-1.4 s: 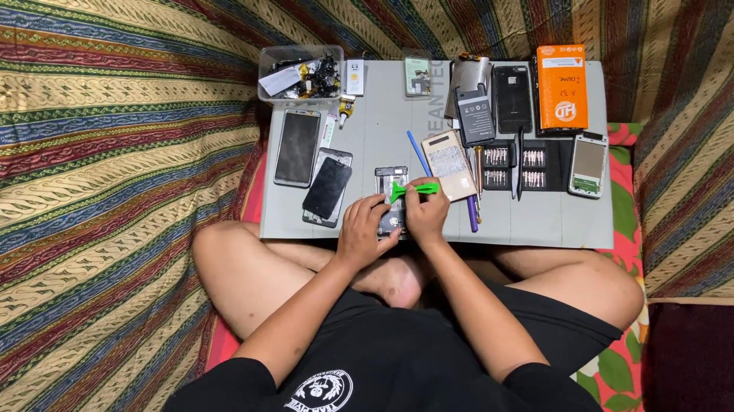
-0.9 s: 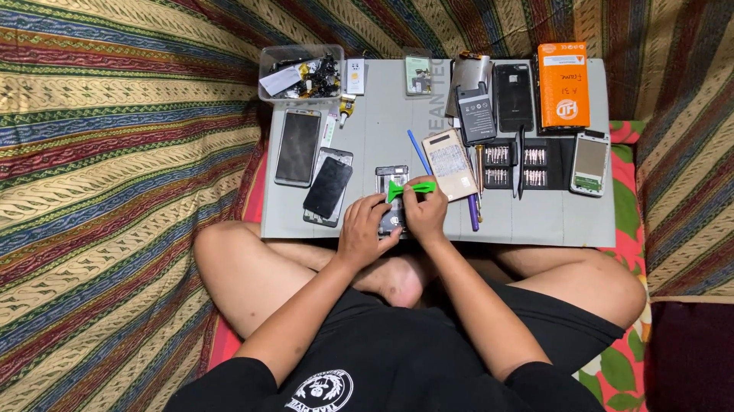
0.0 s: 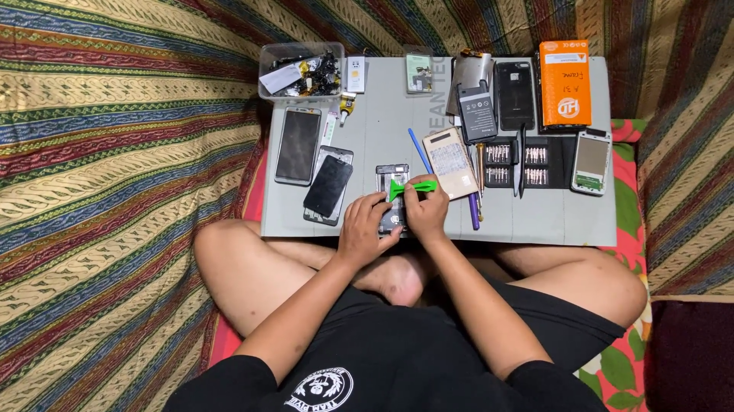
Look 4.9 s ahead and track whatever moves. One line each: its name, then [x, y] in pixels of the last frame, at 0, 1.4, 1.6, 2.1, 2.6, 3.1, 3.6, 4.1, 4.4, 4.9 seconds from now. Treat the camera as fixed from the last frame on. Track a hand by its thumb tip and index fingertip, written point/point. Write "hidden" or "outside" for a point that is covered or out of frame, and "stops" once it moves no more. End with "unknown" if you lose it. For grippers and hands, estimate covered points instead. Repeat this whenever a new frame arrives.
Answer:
green plastic scraper tool: [407, 188] [406, 188] [404, 188] [404, 188] [408, 186] [404, 181] [397, 182] stops

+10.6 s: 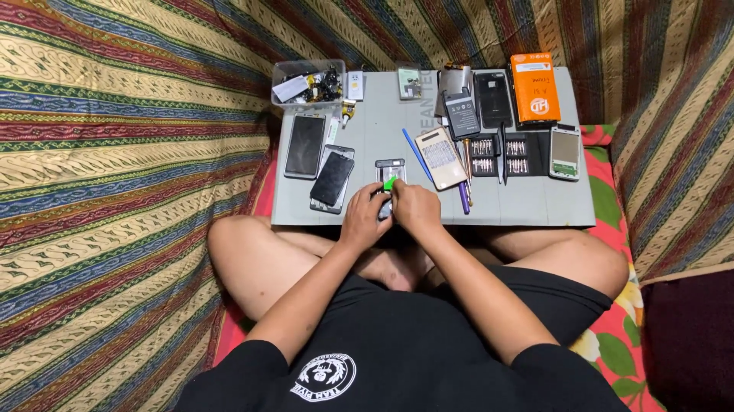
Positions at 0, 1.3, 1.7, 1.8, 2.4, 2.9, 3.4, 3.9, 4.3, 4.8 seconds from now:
right hand: [397, 191]/[399, 192] [398, 199]/[399, 189] [391, 193]/[393, 182] [392, 195]/[393, 183] [388, 196]/[391, 185] [390, 192]/[391, 185] [390, 188]/[391, 181] stops

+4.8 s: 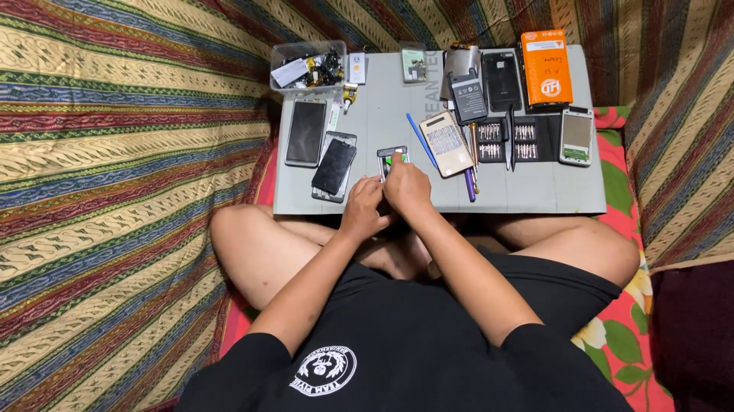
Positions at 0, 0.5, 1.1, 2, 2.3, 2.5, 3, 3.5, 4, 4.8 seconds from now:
right hand: [393, 175]/[398, 163] [390, 178]/[397, 164] [390, 186]/[396, 174] [390, 180]/[393, 171] [390, 181]/[394, 173] [388, 184]/[394, 175] [389, 184]/[393, 180] [392, 187]/[395, 181] [393, 187]/[396, 178] [390, 185]/[397, 166]

